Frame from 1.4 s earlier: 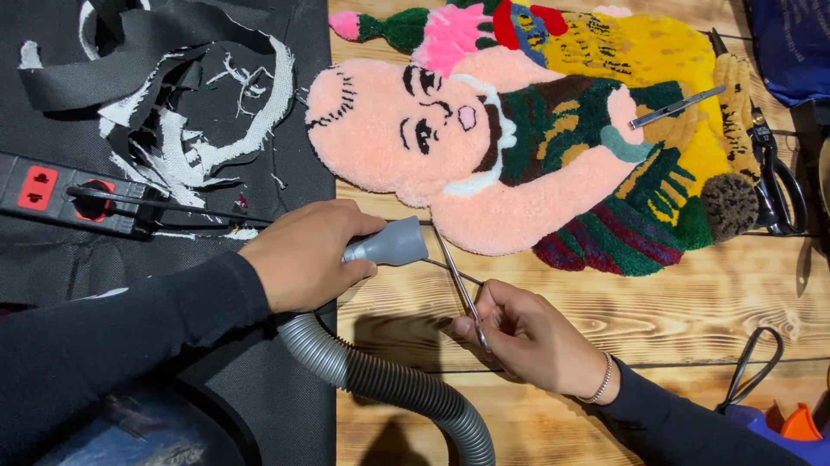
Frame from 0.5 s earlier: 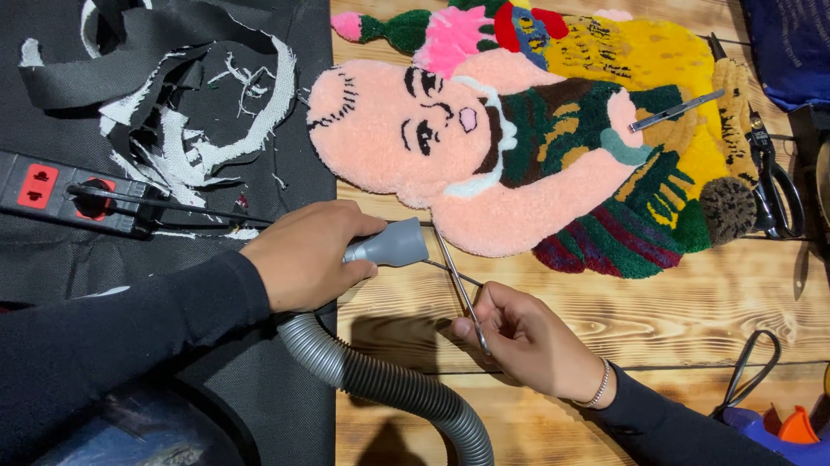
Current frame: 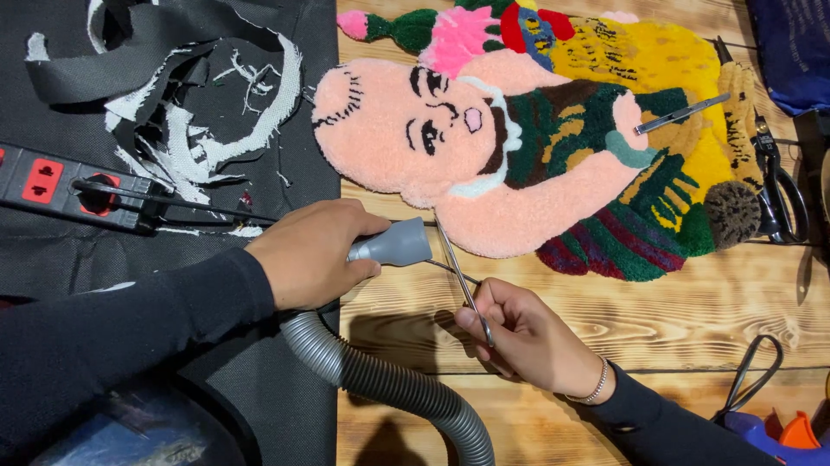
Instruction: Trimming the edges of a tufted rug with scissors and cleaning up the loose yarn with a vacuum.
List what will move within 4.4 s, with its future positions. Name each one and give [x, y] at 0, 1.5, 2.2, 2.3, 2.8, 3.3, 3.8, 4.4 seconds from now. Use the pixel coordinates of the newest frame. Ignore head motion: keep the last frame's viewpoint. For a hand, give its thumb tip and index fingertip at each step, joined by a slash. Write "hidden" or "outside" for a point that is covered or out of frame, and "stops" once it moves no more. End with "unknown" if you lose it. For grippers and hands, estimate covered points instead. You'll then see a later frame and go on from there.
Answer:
small silver scissors: [466, 286] [453, 288] [454, 278] [455, 278] [450, 284] [450, 283] [447, 284] [446, 289]
grey ribbed vacuum hose with nozzle: [358, 371] [352, 367] [351, 364] [351, 364] [348, 360] [348, 354] stops
right hand: [462, 312]/[485, 328] [454, 320]/[470, 333] [456, 305]/[465, 325] [455, 306]/[463, 325] [450, 310]/[458, 331] [443, 311]/[453, 329] [439, 316]/[455, 335] [437, 319]/[460, 339]

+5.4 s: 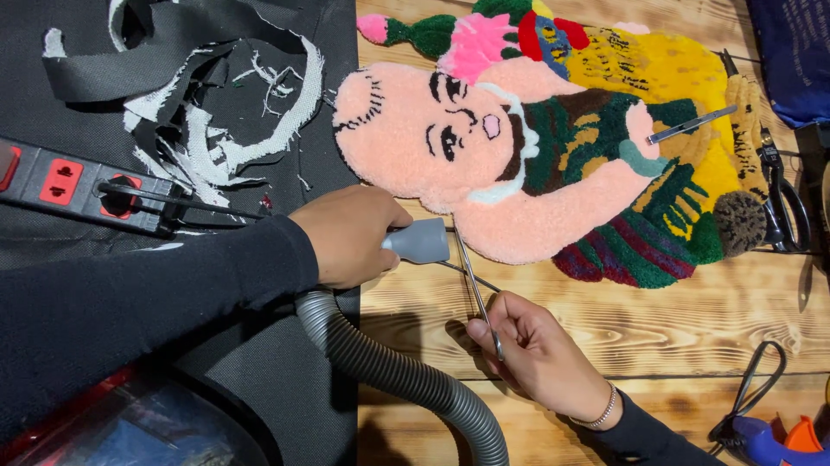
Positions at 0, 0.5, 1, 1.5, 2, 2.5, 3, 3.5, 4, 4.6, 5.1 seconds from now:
small silver scissors: [476, 293] [472, 290] [472, 290] [467, 290] [467, 288] [464, 288] [463, 283] [462, 282] [477, 291] [578, 209] [628, 184]
left hand: [393, 265]/[399, 231] [393, 264]/[399, 230] [391, 264]/[399, 231] [392, 266]/[398, 230] [392, 264]/[400, 232] [393, 262]/[399, 228] [394, 262]/[400, 227] [393, 260]/[400, 226] [394, 257]/[407, 222] [376, 228]/[394, 185] [383, 223]/[410, 178]
right hand: [475, 326]/[495, 342] [470, 328]/[492, 342] [472, 331]/[491, 344] [471, 329]/[487, 341] [466, 322]/[483, 340] [456, 316]/[471, 336] [452, 309]/[465, 329] [449, 308]/[462, 327] [468, 320]/[481, 339] [583, 228]/[559, 254] [632, 202]/[600, 221]

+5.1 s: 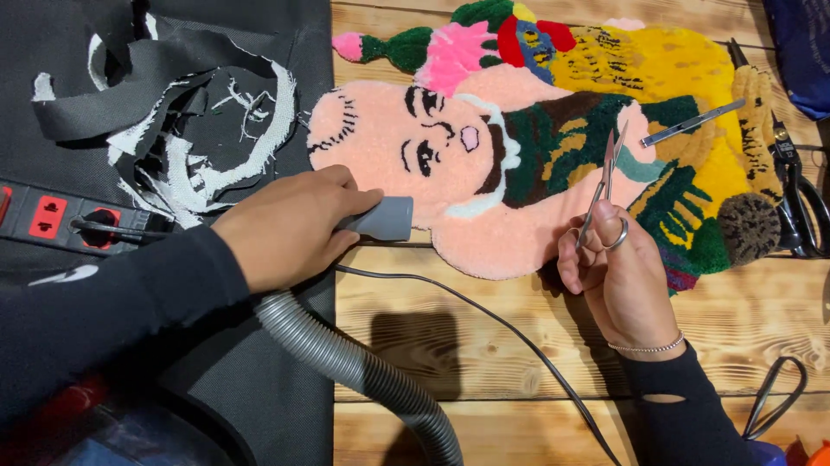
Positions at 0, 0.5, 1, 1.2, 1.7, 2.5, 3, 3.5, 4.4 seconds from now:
small silver scissors: [603, 188] [635, 181] [656, 167] [644, 179] [638, 194] [626, 197] [595, 187] [645, 221] [795, 285]
grey ribbed vacuum hose with nozzle: [331, 355] [337, 364] [339, 330] [357, 317] [490, 331] [543, 322] [540, 312] [565, 317] [669, 323]
tufted rug of a child with a rooster: [539, 158] [539, 158] [539, 158] [539, 158] [539, 158] [539, 158] [539, 158] [539, 158] [583, 164]
left hand: [355, 239]/[383, 193] [377, 264]/[411, 220] [375, 214]/[353, 150] [387, 213]/[363, 172] [512, 221]/[480, 269] [548, 211]/[517, 245] [529, 211]/[517, 216] [349, 69]/[329, 64] [443, 74]/[406, 79]
right hand: [608, 206]/[580, 226] [641, 195]/[604, 215] [623, 213]/[635, 221] [617, 226]/[634, 233] [608, 234]/[610, 246] [600, 238]/[588, 245] [562, 237]/[536, 226] [591, 234]/[570, 227] [730, 274]/[697, 265]

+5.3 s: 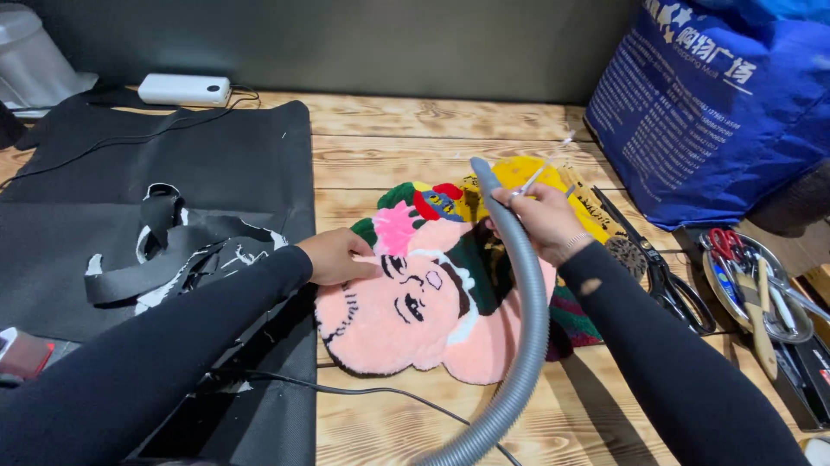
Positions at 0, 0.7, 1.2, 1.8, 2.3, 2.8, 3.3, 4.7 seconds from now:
small silver scissors: [525, 189] [468, 159] [492, 217] [527, 247] [543, 256] [591, 264] [567, 260] [680, 248]
grey ribbed vacuum hose with nozzle: [533, 311] [517, 293] [532, 332] [562, 367] [561, 374] [512, 404] [515, 412] [518, 393]
left hand: [381, 271]/[373, 269] [384, 265]/[358, 271] [370, 147]/[395, 167] [451, 194]/[454, 224] [447, 202]/[448, 212] [447, 267]/[445, 266] [456, 296]/[449, 289] [462, 244]/[459, 244]
right hand: [498, 191]/[504, 199] [449, 187]/[464, 185] [460, 274]/[469, 265] [495, 277]/[497, 281] [505, 290]/[510, 292] [558, 298]/[601, 279] [548, 291]/[579, 265] [663, 280]/[690, 287]

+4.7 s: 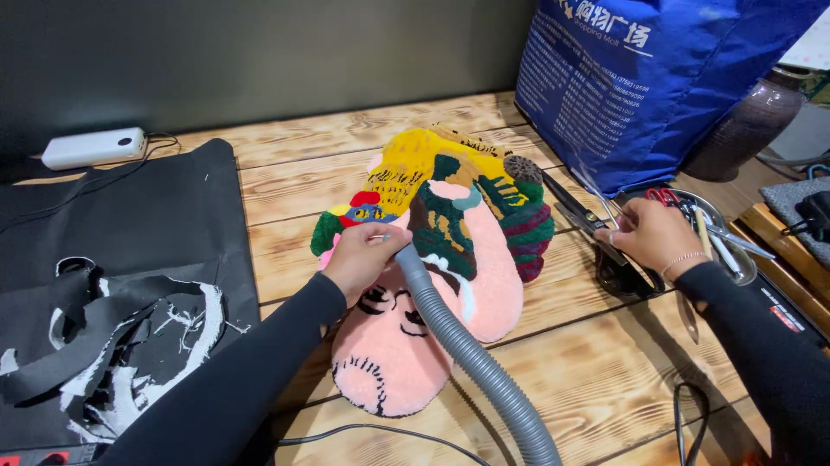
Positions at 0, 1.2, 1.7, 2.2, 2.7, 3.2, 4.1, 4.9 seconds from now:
small silver scissors: [604, 207] [452, 169] [470, 234] [562, 233] [597, 243] [531, 275] [524, 236] [300, 403]
grey ribbed vacuum hose with nozzle: [480, 366] [520, 310] [591, 337] [626, 363] [600, 395] [580, 422] stops
tufted rug of a child with a rooster: [438, 246] [432, 236] [438, 237] [440, 236] [443, 235] [441, 229] [455, 225] [455, 225]
left hand: [407, 238]/[406, 239] [408, 237]/[388, 206] [380, 242]/[372, 212] [338, 276]/[314, 252] [378, 326]/[347, 327] [390, 314]/[371, 313] [245, 423]/[237, 392] outside
right hand: [596, 239]/[620, 240] [446, 210]/[457, 204] [478, 286]/[490, 276] [546, 281]/[553, 283] [590, 286]/[630, 286] [544, 326]/[543, 301] [524, 288]/[547, 270] outside/[309, 455]

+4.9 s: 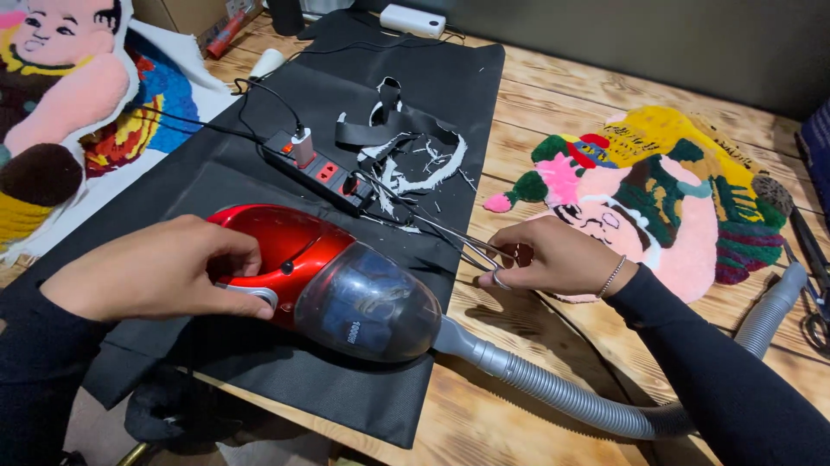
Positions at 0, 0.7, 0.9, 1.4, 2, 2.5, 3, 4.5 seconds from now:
small silver scissors: [469, 246] [620, 262] [559, 297] [509, 336] stops
bunch of black and white fabric scraps: [399, 145] [399, 145] [399, 145] [405, 151] [386, 128] [386, 128] [383, 112] [389, 120]
left hand: [277, 316]/[231, 288] [265, 322]/[223, 318] [291, 300]/[234, 290] [390, 147]/[372, 98] [357, 98]/[351, 84] [384, 93]/[377, 105] [374, 77]/[373, 72] [356, 108]/[365, 91]
right hand: [489, 283]/[493, 260] [611, 297]/[627, 296] [573, 337]/[572, 311] [497, 246]/[491, 229] [421, 113]/[426, 107] [399, 141]/[380, 90] [403, 102]/[386, 83] [419, 109]/[392, 99]

